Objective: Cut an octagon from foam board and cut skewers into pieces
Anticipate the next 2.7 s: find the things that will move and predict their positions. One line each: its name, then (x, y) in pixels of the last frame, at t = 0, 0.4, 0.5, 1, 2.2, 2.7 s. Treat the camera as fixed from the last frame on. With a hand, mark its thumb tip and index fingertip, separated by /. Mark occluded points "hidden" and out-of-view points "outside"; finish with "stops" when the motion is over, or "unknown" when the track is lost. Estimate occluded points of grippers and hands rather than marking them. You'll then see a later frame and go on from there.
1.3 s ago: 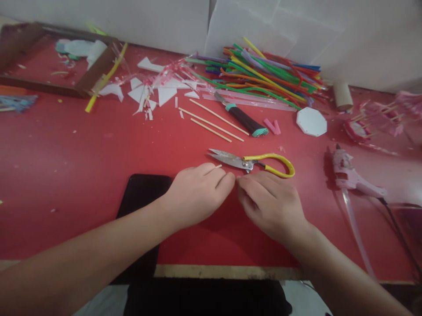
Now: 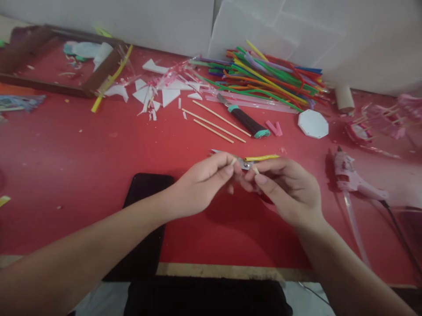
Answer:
short wooden skewer piece: (233, 165) (230, 172) (229, 170) (235, 174) stops
short wooden skewer piece: (257, 173) (266, 175) (265, 170) (245, 171) (239, 175) (240, 178)
left hand: (235, 167)/(240, 181) (238, 168)/(238, 167) (237, 168)/(234, 165) (232, 177)/(236, 175) (234, 176)/(235, 177) (236, 178)/(237, 179)
right hand: (257, 179)/(253, 173) (262, 163)/(258, 155) (256, 168)/(252, 157) (241, 177)/(237, 176) (236, 178)/(230, 181) (240, 177)/(234, 183)

